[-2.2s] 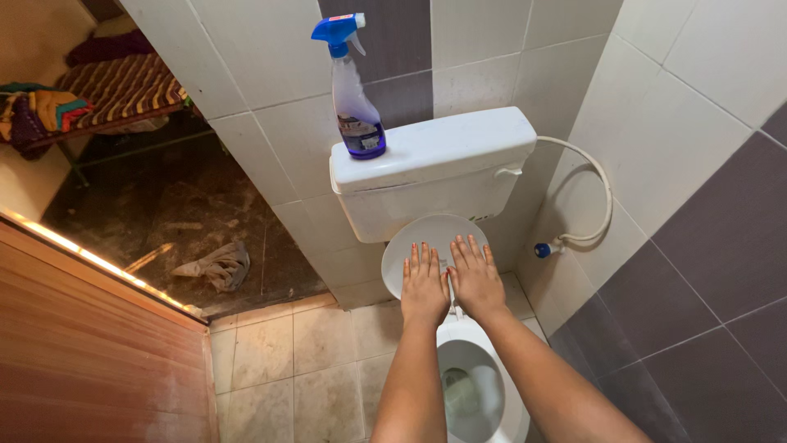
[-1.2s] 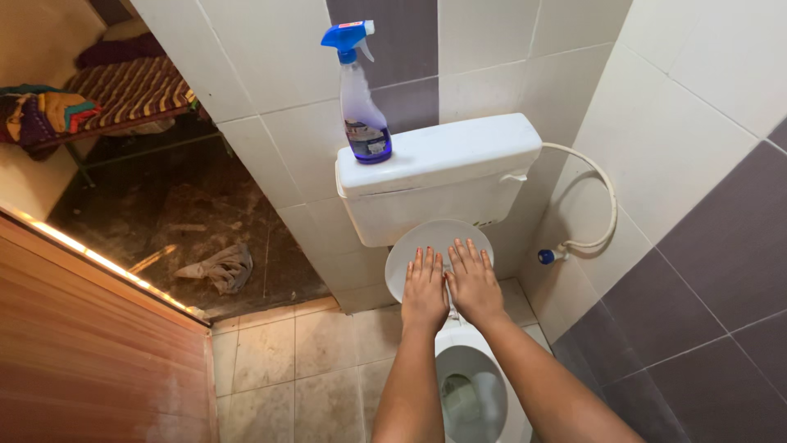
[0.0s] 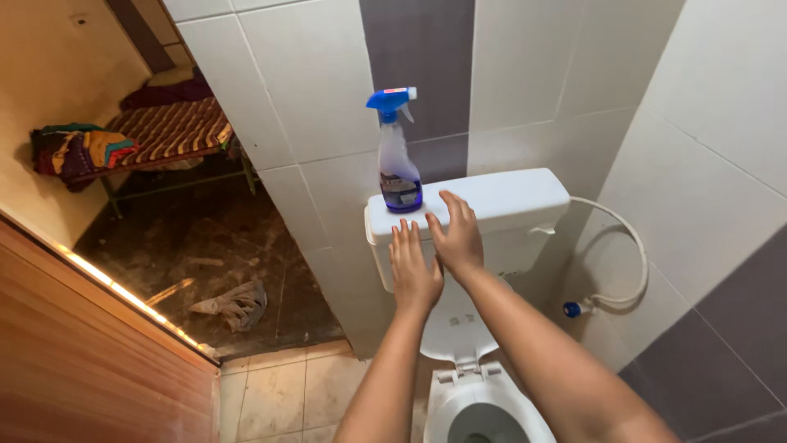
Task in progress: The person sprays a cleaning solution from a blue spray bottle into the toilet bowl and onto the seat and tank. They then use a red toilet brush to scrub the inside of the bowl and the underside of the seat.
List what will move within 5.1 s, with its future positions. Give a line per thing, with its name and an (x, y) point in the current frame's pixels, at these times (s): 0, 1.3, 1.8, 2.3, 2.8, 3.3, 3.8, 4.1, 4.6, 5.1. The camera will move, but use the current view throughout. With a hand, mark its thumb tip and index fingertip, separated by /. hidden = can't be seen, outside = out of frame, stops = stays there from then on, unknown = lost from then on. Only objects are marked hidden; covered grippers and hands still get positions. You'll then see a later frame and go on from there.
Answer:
purple cleaner spray bottle with blue trigger: (396, 160) (397, 162) (423, 166) (502, 306) (536, 434) (534, 436) (527, 438) (513, 433) (495, 441) outside
left hand: (436, 257)/(412, 221) (397, 194)/(378, 183) (432, 201)/(409, 187) (449, 325)/(439, 295) outside/(432, 433) outside outside outside outside/(476, 427) outside
right hand: (428, 215)/(443, 192) (375, 147)/(418, 119) (407, 124)/(432, 112) (471, 271)/(475, 257) (493, 389)/(496, 382) (499, 392)/(501, 383) (492, 391)/(495, 385) (479, 385)/(486, 386) (477, 384)/(482, 388) (475, 401)/(479, 408)

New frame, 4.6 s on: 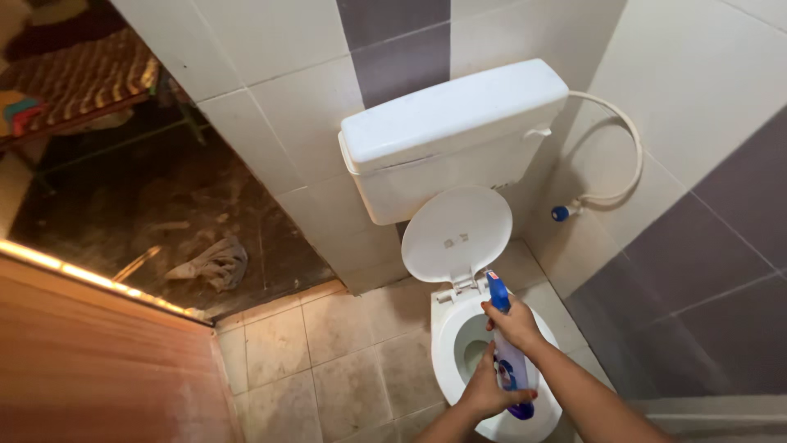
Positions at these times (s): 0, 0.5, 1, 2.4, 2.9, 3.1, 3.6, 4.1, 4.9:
purple cleaner spray bottle with blue trigger: (509, 353) (504, 375) (524, 392) (541, 407) (561, 431) (569, 442) outside outside outside
left hand: (532, 396)/(489, 344) (521, 418)/(487, 371) (543, 439)/(503, 387) outside/(522, 407) outside/(543, 436) outside outside outside outside
right hand: (483, 306)/(488, 307) (484, 322)/(488, 327) (504, 340)/(506, 336) (527, 350)/(528, 355) (549, 369)/(549, 375) (554, 378)/(553, 386) (572, 400)/(569, 406) (575, 411)/(577, 423) (558, 417)/(557, 420)

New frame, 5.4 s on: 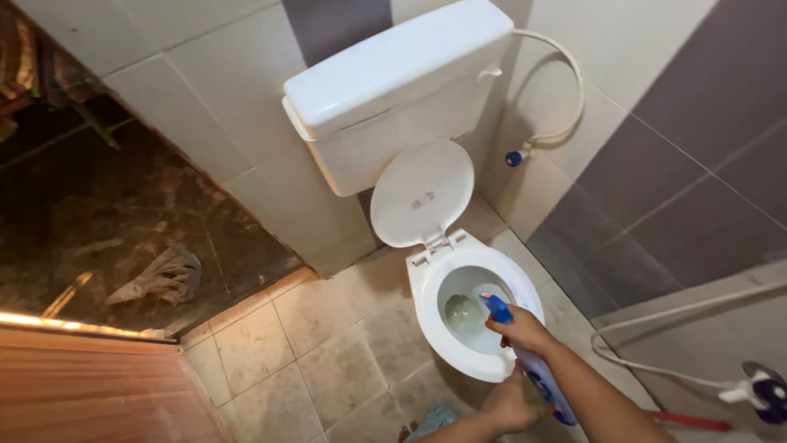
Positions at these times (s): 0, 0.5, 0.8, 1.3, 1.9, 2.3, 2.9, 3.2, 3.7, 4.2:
purple cleaner spray bottle with blue trigger: (534, 365) (518, 354) (518, 352) (528, 358) (535, 376) (544, 382) (558, 389) (582, 393) (621, 403) (632, 407)
left hand: (552, 411)/(515, 354) (537, 397)/(497, 349) (545, 393)/(500, 348) (559, 398)/(510, 353) (570, 419)/(528, 378) (573, 424)/(529, 378) (576, 437)/(532, 383) outside/(546, 396) outside/(563, 402) outside/(558, 396)
right hand: (488, 325)/(492, 324) (467, 327)/(476, 324) (465, 328)/(481, 332) (472, 339)/(489, 338) (480, 361)/(491, 353) (486, 369)/(498, 354) (494, 384)/(505, 370) (511, 389)/(523, 376) (543, 395)/(556, 387) (560, 376)/(576, 376)

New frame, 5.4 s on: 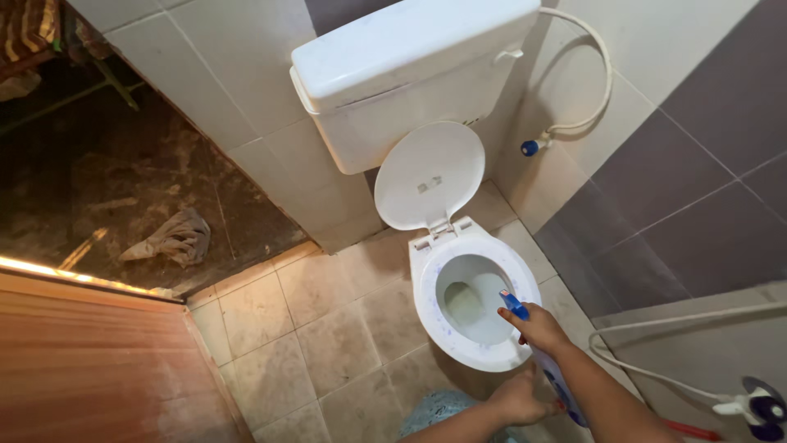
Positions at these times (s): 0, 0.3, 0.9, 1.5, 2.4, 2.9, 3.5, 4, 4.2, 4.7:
purple cleaner spray bottle with blue trigger: (547, 363) (536, 361) (535, 361) (559, 365) (565, 375) (565, 373) (542, 363) (539, 366) (538, 362) (501, 305)
left hand: (562, 411)/(527, 360) (554, 408)/(529, 359) (549, 402)/(519, 352) (548, 405)/(525, 362) (552, 407)/(522, 365) (560, 419)/(535, 370) (556, 411)/(536, 368) (552, 407)/(525, 359) (550, 407)/(523, 359) (535, 378)/(490, 321)
right hand: (498, 312)/(513, 323) (488, 314)/(503, 328) (483, 316)/(500, 328) (510, 310)/(525, 327) (521, 320)/(531, 329) (519, 319)/(530, 331) (495, 314)/(507, 328) (485, 326)/(505, 339) (488, 321)/(503, 331) (478, 258)/(476, 260)

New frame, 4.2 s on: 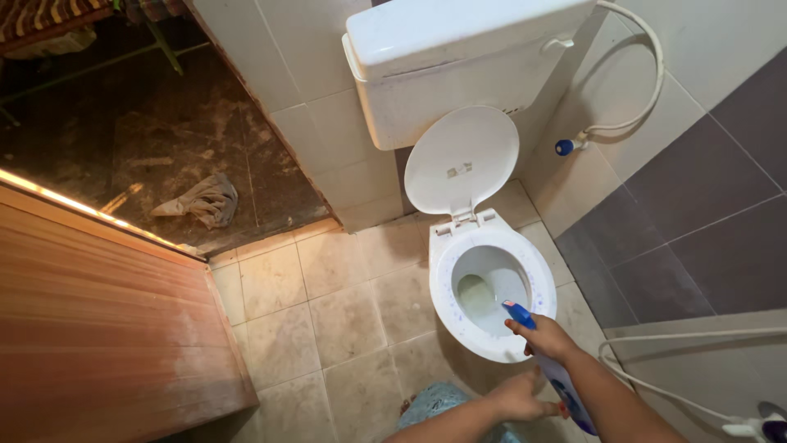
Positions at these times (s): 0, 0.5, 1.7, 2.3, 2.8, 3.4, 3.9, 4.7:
purple cleaner spray bottle with blue trigger: (553, 370) (523, 308) (491, 258) (498, 269) (499, 277) (498, 295) (489, 287) (475, 296)
left hand: (562, 415)/(538, 365) (549, 385)/(509, 323) (498, 315)/(469, 280) (495, 326)/(471, 288) (495, 335)/(481, 309) (501, 352)/(481, 325) (496, 342)/(468, 308) (501, 350)/(472, 318)
right hand: (507, 323)/(520, 336) (507, 258)/(504, 261) (493, 205)/(490, 208) (510, 211)/(510, 213) (506, 214)/(507, 219) (499, 231)/(496, 240) (487, 227)/(483, 235) (448, 237)/(452, 254)

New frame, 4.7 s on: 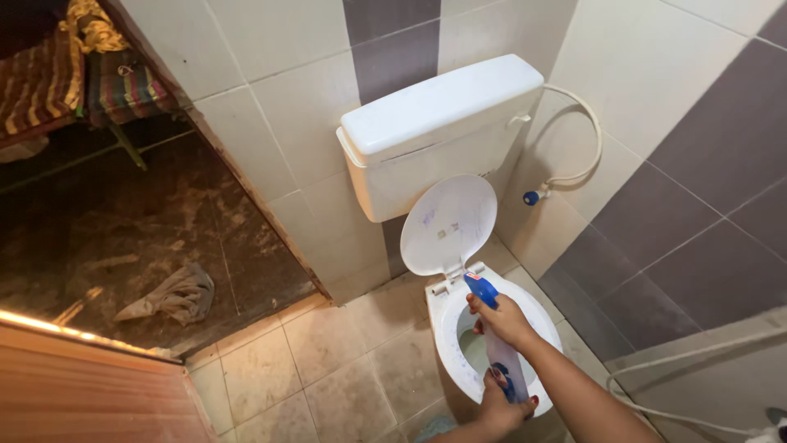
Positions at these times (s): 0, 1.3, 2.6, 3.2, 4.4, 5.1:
purple cleaner spray bottle with blue trigger: (502, 349) (517, 341) (529, 339) (527, 284) (543, 241) (504, 253)
left hand: (537, 400)/(498, 371) (541, 397)/(498, 362) (543, 396)/(504, 365) (546, 344)/(506, 305) (550, 307)/(508, 270) (530, 308)/(481, 277)
right hand: (470, 297)/(474, 312) (497, 285)/(496, 300) (522, 273)/(521, 295) (516, 223)/(511, 228) (557, 159)/(545, 186) (482, 185)/(477, 196)

